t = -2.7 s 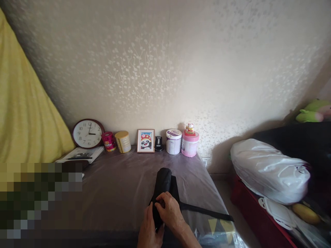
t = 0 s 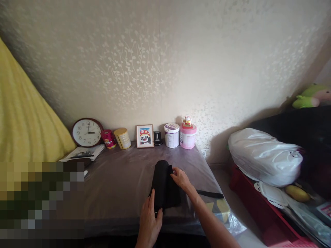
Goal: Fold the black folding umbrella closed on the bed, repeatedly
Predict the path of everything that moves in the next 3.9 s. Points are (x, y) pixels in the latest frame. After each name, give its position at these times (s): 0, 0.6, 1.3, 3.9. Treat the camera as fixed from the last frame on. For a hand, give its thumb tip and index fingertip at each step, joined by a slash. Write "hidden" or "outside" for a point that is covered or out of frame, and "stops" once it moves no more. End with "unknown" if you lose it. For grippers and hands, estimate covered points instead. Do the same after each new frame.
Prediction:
left hand: (158, 206)/(153, 190) (159, 207)/(153, 189) (157, 210)/(160, 191) unknown
right hand: (173, 174)/(172, 170) (178, 176)/(174, 174) (160, 171)/(167, 163) (167, 168)/(167, 166)

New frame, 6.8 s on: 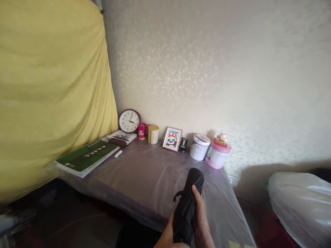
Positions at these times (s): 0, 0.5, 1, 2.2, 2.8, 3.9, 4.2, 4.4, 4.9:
black folding umbrella: (188, 206) (187, 206) (186, 207) (181, 201) (181, 202) (180, 205) (182, 204) (179, 203) (174, 197)
left hand: outside/(183, 208) outside/(178, 205) (178, 247)/(175, 201) (174, 223)/(180, 201) (173, 225)/(178, 203) (162, 237)/(171, 205) (162, 237)/(172, 207) (165, 230)/(167, 204) (152, 214)/(158, 193)
right hand: (193, 188)/(189, 185) (191, 189)/(188, 187) (187, 190)/(185, 190) (191, 205)/(188, 203) (178, 194)/(175, 194) (187, 199)/(182, 194) (205, 202)/(201, 199) (208, 204)/(203, 201) (208, 207)/(203, 204)

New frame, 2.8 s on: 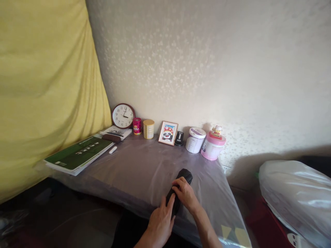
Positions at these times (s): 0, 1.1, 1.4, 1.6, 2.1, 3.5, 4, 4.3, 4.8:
black folding umbrella: (176, 194) (176, 196) (177, 196) (175, 195) (170, 189) (180, 186) (188, 192) (185, 194) (196, 204)
left hand: (169, 215)/(173, 195) (159, 227)/(167, 197) (159, 228)/(168, 199) (161, 221)/(163, 196) (149, 207)/(154, 187) (164, 210)/(161, 208) (172, 216)/(171, 212) (174, 221)/(175, 207) (172, 221)/(176, 194)
right hand: (174, 187)/(171, 186) (182, 191)/(178, 187) (200, 192)/(196, 189) (203, 194)/(198, 192) (202, 196)/(198, 194) (207, 197)/(202, 195) unknown

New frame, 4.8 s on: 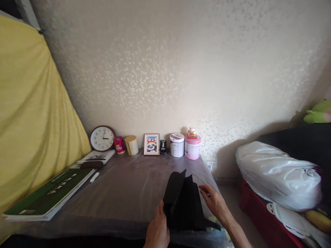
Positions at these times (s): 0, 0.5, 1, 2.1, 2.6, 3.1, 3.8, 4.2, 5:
left hand: (162, 229)/(164, 201) (170, 235)/(164, 200) (167, 241)/(168, 207) (165, 223)/(172, 204) (164, 223)/(171, 205) (168, 239)/(171, 204) (167, 239)/(171, 205) (167, 238)/(167, 206) (165, 237)/(167, 204)
right hand: (200, 192)/(197, 191) (185, 180)/(185, 179) (174, 177)/(174, 179) (169, 186)/(166, 188) (178, 172)/(176, 172) (199, 192)/(201, 192) unknown

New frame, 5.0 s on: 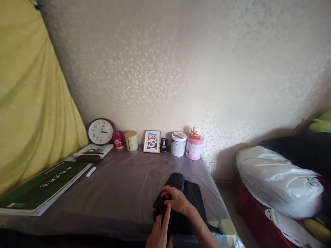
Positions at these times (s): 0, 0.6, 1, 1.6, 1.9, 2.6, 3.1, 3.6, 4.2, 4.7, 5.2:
left hand: (164, 240)/(168, 206) (170, 234)/(169, 210) (165, 233)/(169, 210) (163, 234)/(168, 206) (165, 234)/(169, 205) (167, 238)/(169, 206) (167, 236)/(168, 209) (166, 231)/(164, 212) (169, 231)/(171, 209) (168, 233)/(167, 204) (170, 229)/(167, 203)
right hand: (169, 203)/(161, 192) (166, 197)/(159, 196) (167, 192)/(163, 195) (177, 174)/(175, 173) (198, 186)/(197, 184) (190, 185)/(188, 186) (173, 180)/(173, 178) (169, 186)/(166, 187) (167, 196)/(162, 197) (171, 178)/(167, 179) (198, 185)/(197, 184)

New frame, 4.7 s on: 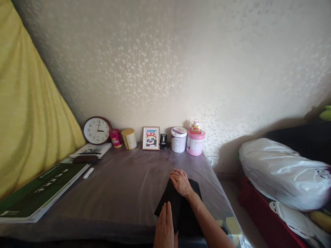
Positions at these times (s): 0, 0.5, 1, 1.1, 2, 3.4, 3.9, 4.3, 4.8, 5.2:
left hand: (171, 233)/(169, 204) (172, 230)/(169, 203) (168, 240)/(168, 203) (168, 241)/(168, 204) (169, 245)/(167, 204) (165, 229)/(172, 206) (165, 241)/(168, 205) (165, 235)/(164, 202) (165, 230)/(162, 201) (165, 232)/(163, 201)
right hand: (172, 177)/(168, 178) (201, 182)/(199, 181) (198, 188)/(197, 190) (197, 187)/(197, 188) (185, 176)/(183, 178) (171, 190)/(166, 189) (180, 173)/(178, 169) (192, 188)/(188, 182) (199, 187)/(197, 184) (194, 184)/(193, 188)

